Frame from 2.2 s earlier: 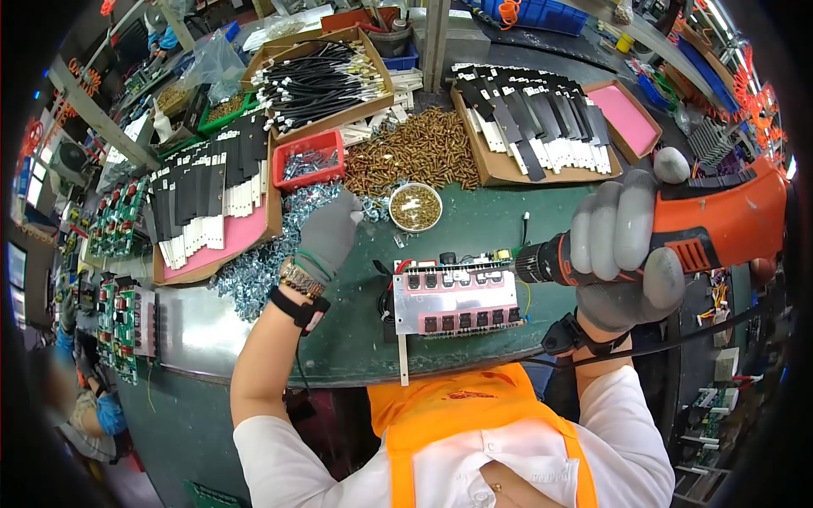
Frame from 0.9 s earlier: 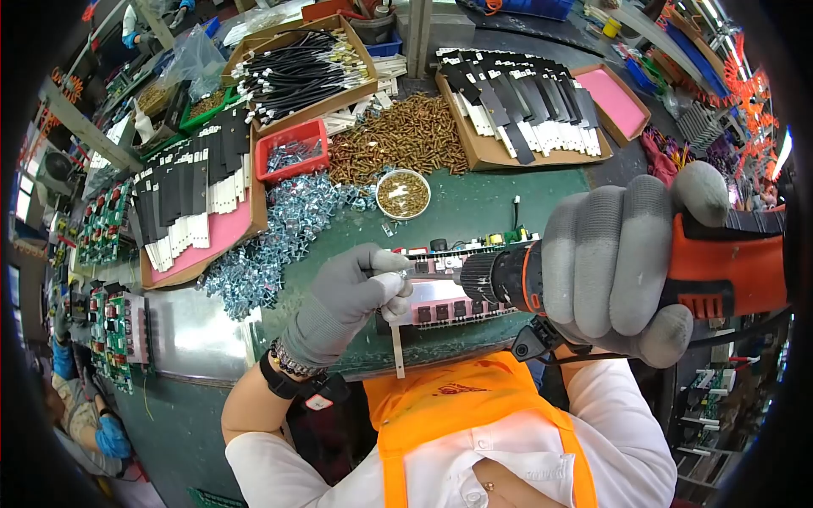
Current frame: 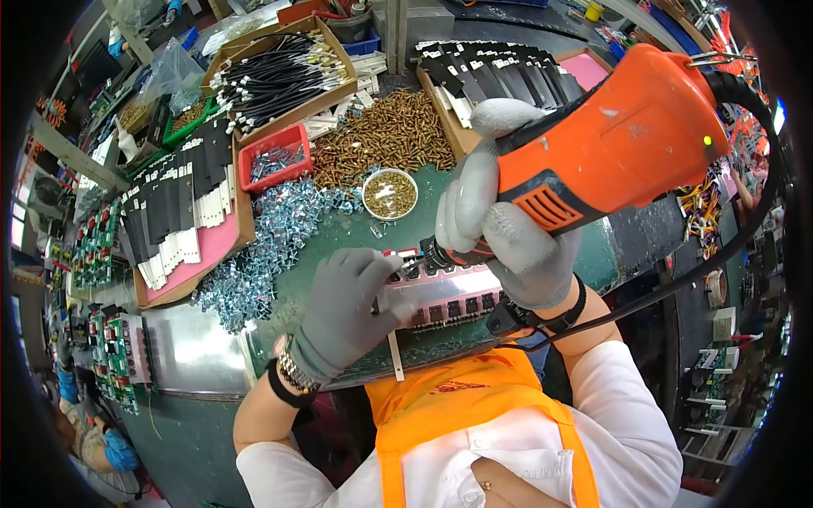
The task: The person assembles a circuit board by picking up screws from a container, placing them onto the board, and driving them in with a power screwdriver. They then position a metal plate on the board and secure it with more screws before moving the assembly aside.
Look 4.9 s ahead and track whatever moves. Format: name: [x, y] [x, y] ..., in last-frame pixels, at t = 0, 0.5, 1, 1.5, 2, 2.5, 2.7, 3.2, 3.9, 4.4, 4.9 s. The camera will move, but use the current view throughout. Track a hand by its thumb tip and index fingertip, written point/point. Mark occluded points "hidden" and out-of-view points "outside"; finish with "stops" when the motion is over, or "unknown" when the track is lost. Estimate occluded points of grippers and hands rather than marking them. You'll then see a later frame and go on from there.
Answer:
orange power screwdriver: [578, 163] [537, 153] [517, 175] [498, 181] [583, 214] [617, 318] [658, 343] [684, 378] [668, 377] [649, 317] [642, 320]
small metal clip with screw: hidden hidden hidden hidden hidden [364, 317] [384, 331] [418, 331] [425, 332] [427, 327] [419, 322]
left hand: [407, 307]/[400, 259] [420, 332]/[394, 274] [417, 334]/[392, 279] [363, 283]/[350, 248] [338, 256]/[336, 249] [345, 325]/[360, 310] [370, 334]/[385, 323] [407, 340]/[417, 324] [415, 336]/[419, 324] [414, 330]/[426, 320] [423, 337]/[420, 312]
right hand: [478, 206]/[476, 92] [406, 216]/[408, 99] [396, 229]/[392, 126] [368, 228]/[362, 130] [449, 305]/[428, 167] [475, 385]/[486, 260] [544, 416]/[575, 281] [621, 439]/[697, 341] [580, 439]/[572, 394] [562, 377]/[546, 237] [551, 386]/[544, 230]

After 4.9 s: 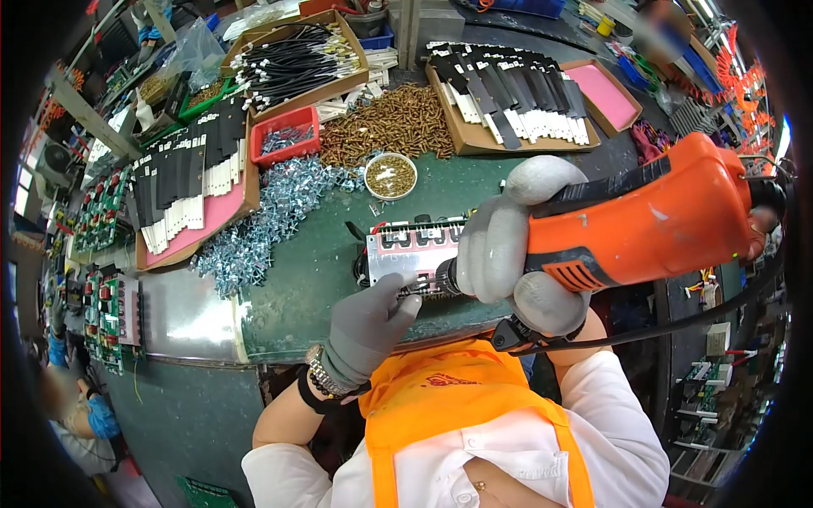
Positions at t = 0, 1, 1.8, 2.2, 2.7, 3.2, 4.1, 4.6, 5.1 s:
orange power screwdriver: [610, 229] [534, 279] [497, 284] [642, 274] [642, 247] [689, 296] [653, 235] [637, 263] [604, 272]
small metal clip with screw: hidden hidden hidden hidden [421, 295] [444, 293] [447, 286] stops
left hand: [410, 303]/[409, 278] [431, 315]/[425, 296] [331, 274]/[333, 267] [287, 238]/[289, 232] [397, 294]/[408, 283] [430, 296]/[440, 286] [456, 305]/[456, 281] [459, 315]/[460, 288] [457, 315]/[460, 292]
right hand: [525, 299]/[508, 149] [448, 318]/[419, 236] [465, 352]/[427, 284] [556, 365]/[550, 235] [536, 278]/[549, 170] [643, 369]/[695, 272] [582, 272]/[583, 153] [552, 310]/[567, 184] [500, 320]/[516, 240]

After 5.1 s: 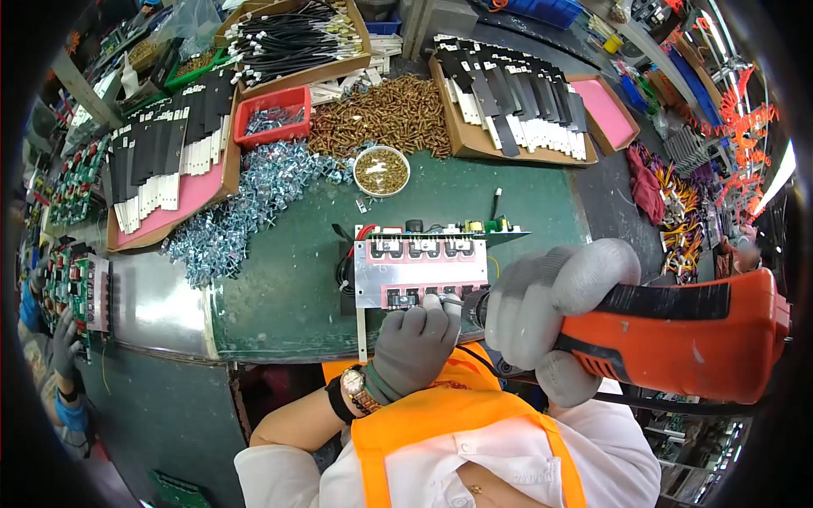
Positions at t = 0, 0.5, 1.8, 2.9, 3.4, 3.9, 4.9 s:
orange power screwdriver: [642, 337] [617, 341] [692, 327] [715, 371] [728, 348] [690, 277] [662, 315]
small metal clip with screw: hidden hidden hidden [463, 308] [471, 301] [480, 297] [474, 295]
left hand: [444, 329]/[450, 307] [329, 296]/[335, 281] [277, 227]/[274, 224] [451, 312]/[457, 298] [468, 309]/[469, 290] [478, 325]/[481, 291] [477, 322]/[479, 309]
right hand: [520, 368]/[563, 295] [511, 382]/[545, 293] [633, 352]/[667, 233] [679, 423]/[730, 357] [677, 392]/[733, 283] [648, 294]/[654, 203] [605, 349]/[628, 268]

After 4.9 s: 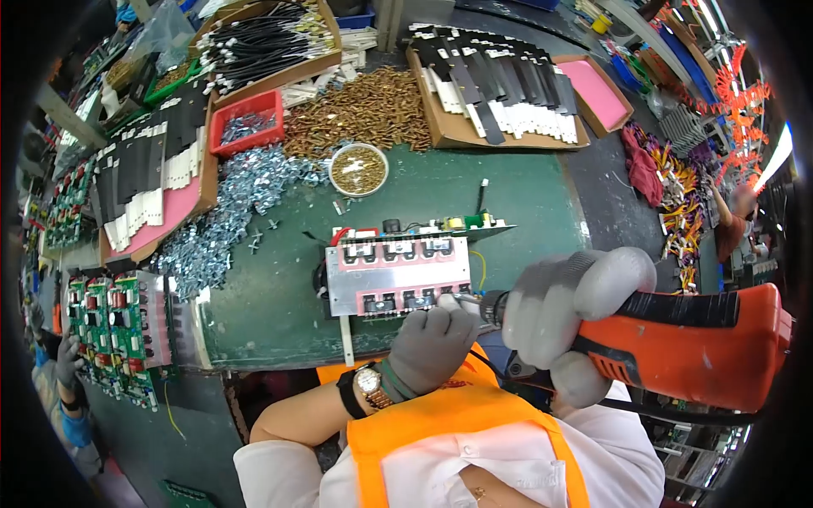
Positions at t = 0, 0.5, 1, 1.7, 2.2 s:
orange power screwdriver: [648, 343] [655, 336] [701, 295] [699, 206] [748, 202]
left hand: [459, 324]/[461, 311] [281, 233]/[290, 213] [294, 227]/[307, 216] [310, 144]/[314, 139] [422, 167]/[430, 150]
right hand: [577, 377]/[607, 286] [560, 367]/[590, 265] [632, 347]/[666, 222] [664, 274]/[687, 151] [757, 244]/[767, 150]

